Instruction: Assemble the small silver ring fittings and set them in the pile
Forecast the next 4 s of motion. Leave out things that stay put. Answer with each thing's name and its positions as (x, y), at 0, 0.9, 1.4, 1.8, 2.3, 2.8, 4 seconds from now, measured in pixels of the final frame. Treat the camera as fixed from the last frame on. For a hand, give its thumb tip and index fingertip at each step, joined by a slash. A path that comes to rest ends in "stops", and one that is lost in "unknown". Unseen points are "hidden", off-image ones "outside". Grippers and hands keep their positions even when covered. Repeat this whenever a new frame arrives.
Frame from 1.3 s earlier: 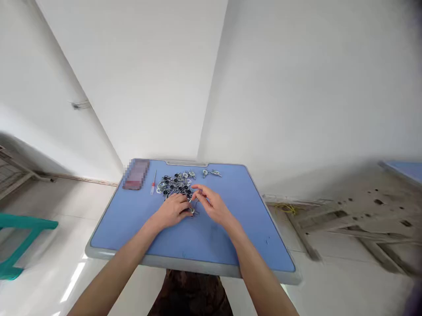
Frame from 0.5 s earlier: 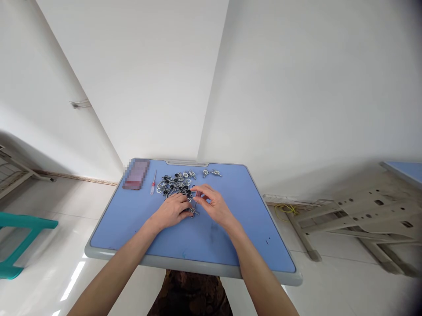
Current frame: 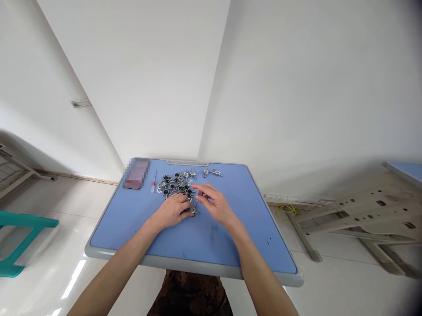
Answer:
right hand: (198, 195)/(190, 187) (201, 194)/(196, 182) (194, 200)/(190, 195) (194, 200)/(187, 195) (195, 199)/(187, 197) (195, 199)/(187, 195) (196, 197)/(188, 190)

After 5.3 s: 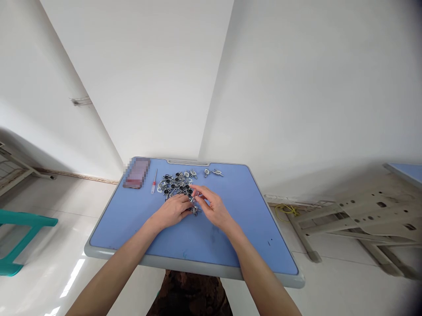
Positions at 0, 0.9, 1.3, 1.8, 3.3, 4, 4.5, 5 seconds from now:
small screwdriver with red and clear handle: (196, 195) (196, 196) (196, 196) (211, 195) (203, 203) (201, 206) stops
right hand: (198, 197)/(189, 187) (196, 198)/(190, 191) (195, 197)/(188, 190) (211, 186)/(206, 183) (199, 204)/(199, 208) (196, 208)/(196, 212) stops

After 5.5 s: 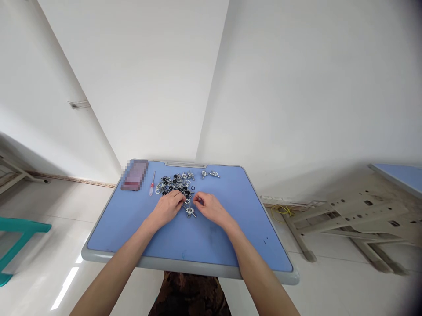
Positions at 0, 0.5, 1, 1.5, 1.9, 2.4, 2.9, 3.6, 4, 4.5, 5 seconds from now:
silver ring piece with stem: hidden hidden hidden hidden hidden hidden hidden (189, 208) (190, 207) (194, 199) (192, 201)
left hand: (181, 200)/(185, 202) (185, 198)/(189, 198) (189, 200)/(195, 197) (184, 200)/(193, 196) (187, 205)/(190, 203) (183, 199)/(186, 201) (179, 204)/(190, 203) (188, 211)/(188, 209) (189, 206)/(188, 209) (184, 203)/(192, 202) (186, 206)/(192, 204)
right hand: (196, 201)/(194, 204) (193, 200)/(191, 204) (197, 201)/(195, 205) (196, 199)/(194, 203) (198, 199)/(196, 203) (198, 198)/(197, 202) (196, 205)/(196, 209) (195, 211)/(194, 213) (194, 207)/(193, 211) (199, 198)/(199, 204) (198, 201)/(199, 206)

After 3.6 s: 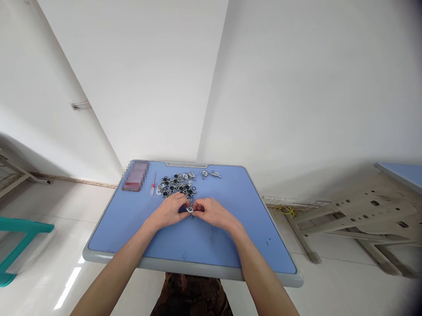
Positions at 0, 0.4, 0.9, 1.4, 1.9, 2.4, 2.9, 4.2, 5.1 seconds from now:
silver ring piece with stem: (190, 209) (191, 207) (195, 199) (193, 202) (192, 205) hidden hidden hidden hidden
left hand: (189, 212)/(189, 209) (189, 207)/(189, 209) (185, 203)/(193, 202) (187, 206)/(193, 205) (188, 207)/(188, 209) (188, 211)/(190, 209) (189, 212)/(192, 211) (188, 211)/(191, 210) (179, 211)/(190, 211)
right hand: (196, 212)/(195, 214) (195, 207)/(194, 211) (200, 198)/(200, 204) (199, 201)/(200, 206) (197, 208)/(196, 211) (196, 213)/(194, 211) (196, 213)/(194, 212) (197, 209)/(195, 212) (192, 212)/(192, 215)

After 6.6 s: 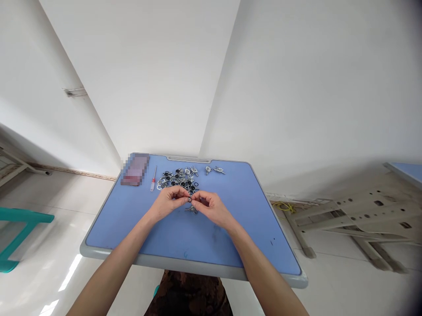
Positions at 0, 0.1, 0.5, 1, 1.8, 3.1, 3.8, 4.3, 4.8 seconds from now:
silver ring piece with stem: hidden hidden hidden hidden hidden (193, 207) (193, 196) stops
small black ring: (190, 199) (190, 199) (192, 198) (193, 200) (192, 197) (200, 190) hidden hidden hidden
left hand: (189, 199)/(189, 198) (189, 199)/(189, 198) (191, 200)/(194, 197) (193, 202)/(193, 199) (191, 200)/(191, 198) (189, 206)/(188, 209) (187, 200)/(188, 201) stops
right hand: (192, 201)/(193, 205) (192, 201)/(193, 205) (194, 197)/(196, 202) (193, 199)/(197, 204) (194, 197)/(195, 202) (201, 190)/(202, 194) (197, 195)/(196, 198) (196, 195)/(199, 199) (197, 193)/(200, 198)

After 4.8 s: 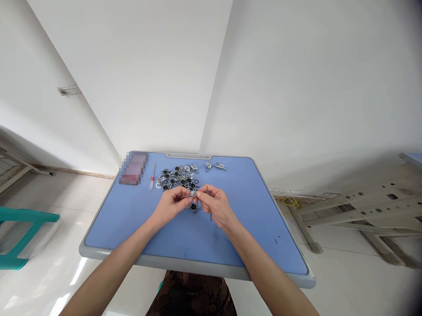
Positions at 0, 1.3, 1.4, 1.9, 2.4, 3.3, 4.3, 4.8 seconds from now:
left hand: (193, 198)/(190, 199) (190, 192)/(188, 195) (189, 190)/(187, 193) (186, 189)/(184, 191) (187, 189)/(185, 191) (190, 193)/(191, 190) stops
right hand: (196, 192)/(200, 196) (194, 191)/(195, 195) (195, 190)/(195, 194) (189, 200)/(187, 202) (191, 197)/(190, 200) (193, 191)/(196, 195) (196, 189)/(195, 196) (194, 191)/(193, 194)

